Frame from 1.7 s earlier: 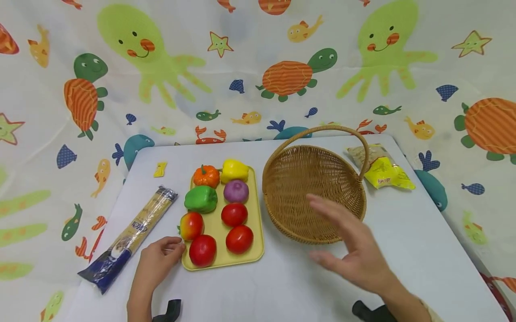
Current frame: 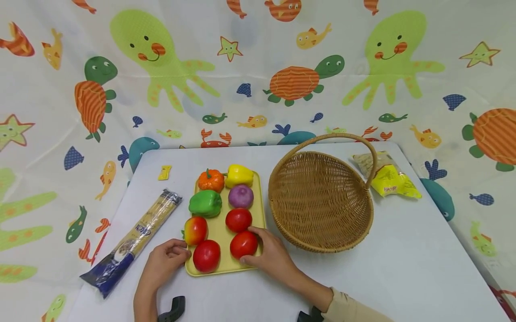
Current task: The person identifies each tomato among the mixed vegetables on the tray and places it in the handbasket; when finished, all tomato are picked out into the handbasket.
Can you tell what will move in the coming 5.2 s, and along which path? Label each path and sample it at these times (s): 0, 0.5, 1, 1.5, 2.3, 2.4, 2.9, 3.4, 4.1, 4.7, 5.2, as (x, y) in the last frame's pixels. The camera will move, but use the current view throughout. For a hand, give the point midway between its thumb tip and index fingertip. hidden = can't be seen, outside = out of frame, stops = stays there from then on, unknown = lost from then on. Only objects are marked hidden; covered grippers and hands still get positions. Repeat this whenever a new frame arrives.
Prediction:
red tomato: (244, 245) (244, 250) (290, 230) (307, 199) (302, 200) (302, 201) (303, 205) stops
right hand: (239, 244) (240, 249) (287, 229) (303, 195) (297, 199) (297, 199) (298, 204) (297, 202) (295, 178) (241, 259) (235, 221)

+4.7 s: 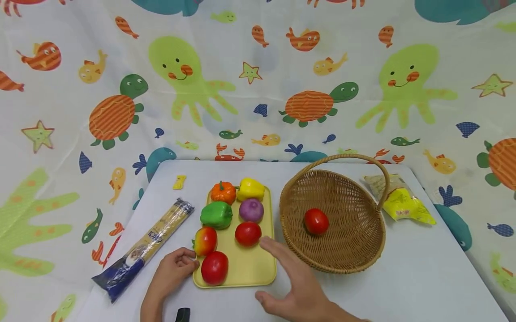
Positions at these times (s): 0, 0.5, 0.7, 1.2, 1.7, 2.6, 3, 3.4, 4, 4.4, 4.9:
red tomato: (248, 233) (248, 233) (248, 233) (249, 233) (248, 233) (264, 232) (300, 214) (305, 206) (300, 206) (300, 207) (302, 213)
right hand: (254, 268) (247, 232) (247, 230) (245, 230) (244, 231) (261, 229) (297, 211) (300, 203) (294, 204) (294, 206) (296, 211)

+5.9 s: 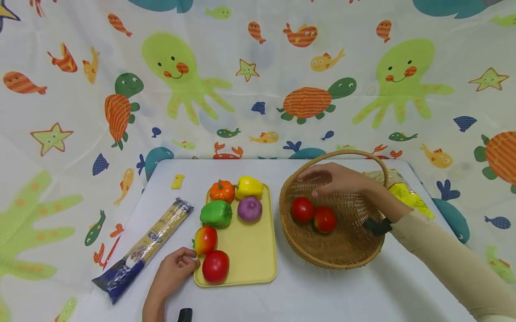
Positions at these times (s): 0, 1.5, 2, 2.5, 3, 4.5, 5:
red tomato with yellow top: (215, 267) (217, 270) (217, 270) (230, 268) (289, 238) (296, 196) (298, 200)
right hand: (301, 187) (210, 272) (210, 271) (223, 266) (286, 238) (293, 195) (294, 198)

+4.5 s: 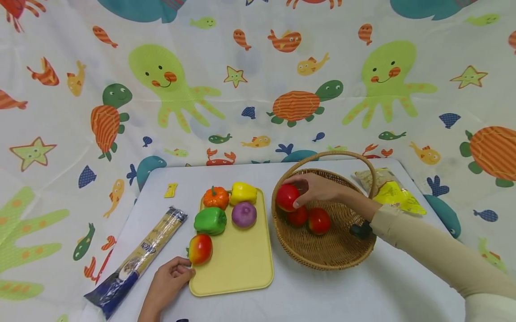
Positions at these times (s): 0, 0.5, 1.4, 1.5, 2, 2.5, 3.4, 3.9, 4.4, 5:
red tomato with yellow top: (288, 198) (290, 201) (292, 196) (292, 195) (293, 194) (297, 192) (308, 193) (312, 198) stops
right hand: (284, 196) (285, 199) (287, 194) (288, 194) (289, 193) (290, 191) (295, 189) (295, 189) (295, 187) (272, 209)

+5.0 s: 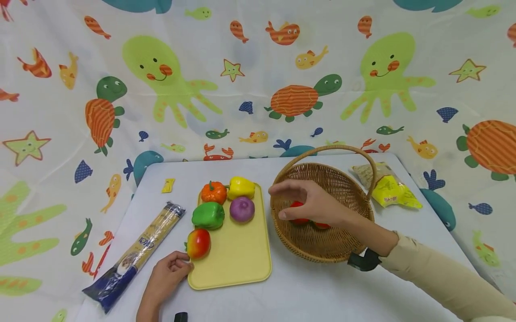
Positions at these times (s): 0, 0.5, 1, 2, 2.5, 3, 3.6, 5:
red and yellow tomato: (198, 243) (198, 243) (198, 243) (198, 244) (198, 247) (198, 248) (199, 257) (316, 195)
right hand: (271, 205) (220, 237) (196, 242) (192, 243) (192, 245) (191, 247) (195, 254) (315, 193)

